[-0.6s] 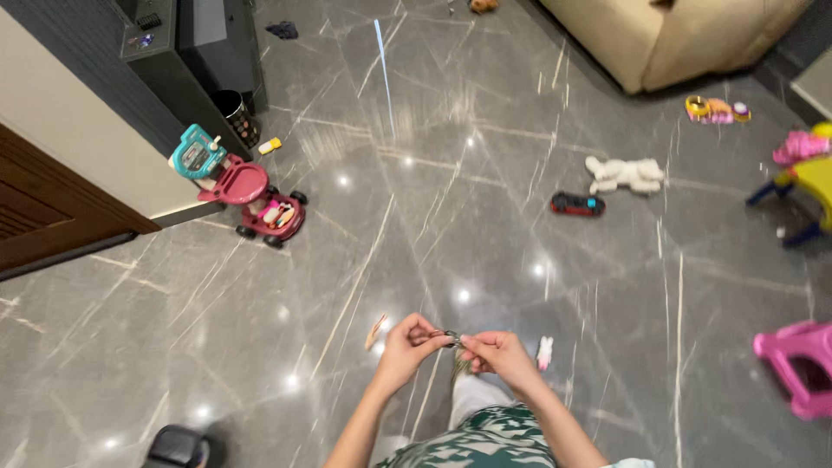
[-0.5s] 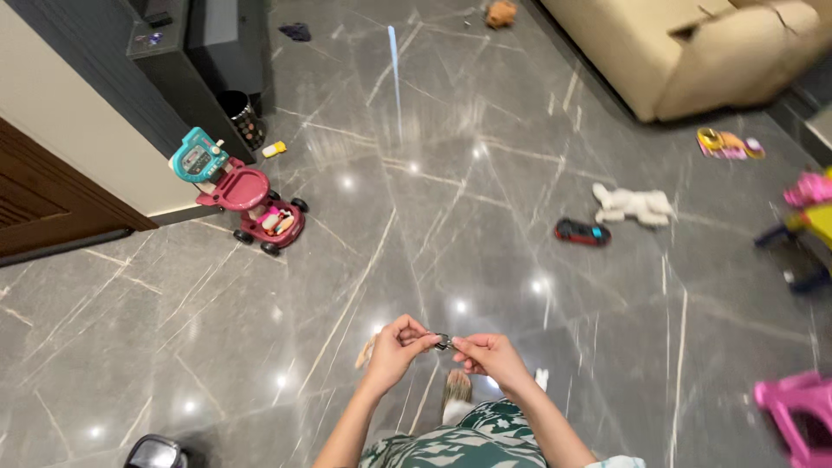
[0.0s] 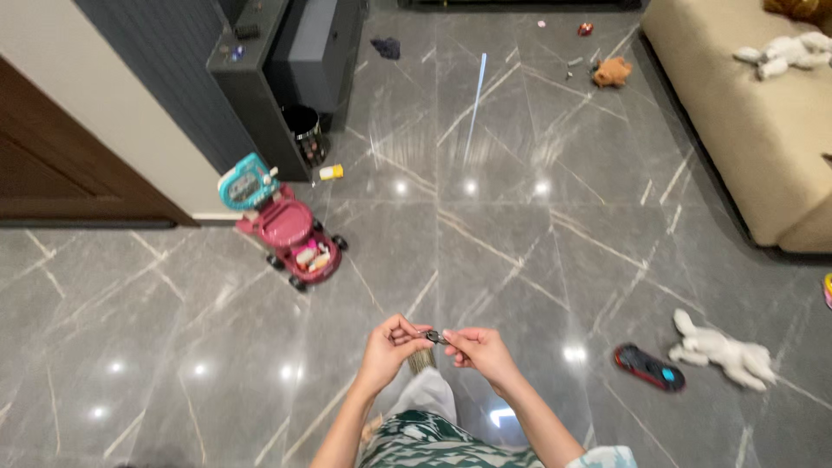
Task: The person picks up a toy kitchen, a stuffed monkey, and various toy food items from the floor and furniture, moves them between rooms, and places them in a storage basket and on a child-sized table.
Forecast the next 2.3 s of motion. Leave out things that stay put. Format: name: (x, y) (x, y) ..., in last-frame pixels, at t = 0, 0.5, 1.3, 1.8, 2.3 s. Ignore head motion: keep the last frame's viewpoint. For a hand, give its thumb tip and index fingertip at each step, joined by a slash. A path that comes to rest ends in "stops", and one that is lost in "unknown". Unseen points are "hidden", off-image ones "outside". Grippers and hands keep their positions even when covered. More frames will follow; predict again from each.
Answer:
small metal keychain clasp: (435, 337) (426, 157) (345, 41) (294, 5) (226, 30)
left hand: (424, 339)/(414, 335) (418, 156)/(409, 154) (341, 46)/(334, 44) (273, 2)/(269, 2) (237, 4)/(233, 7)
right hand: (449, 334)/(445, 345) (441, 159)/(434, 164) (356, 36)/(353, 41) outside/(300, 2) (230, 24)/(230, 28)

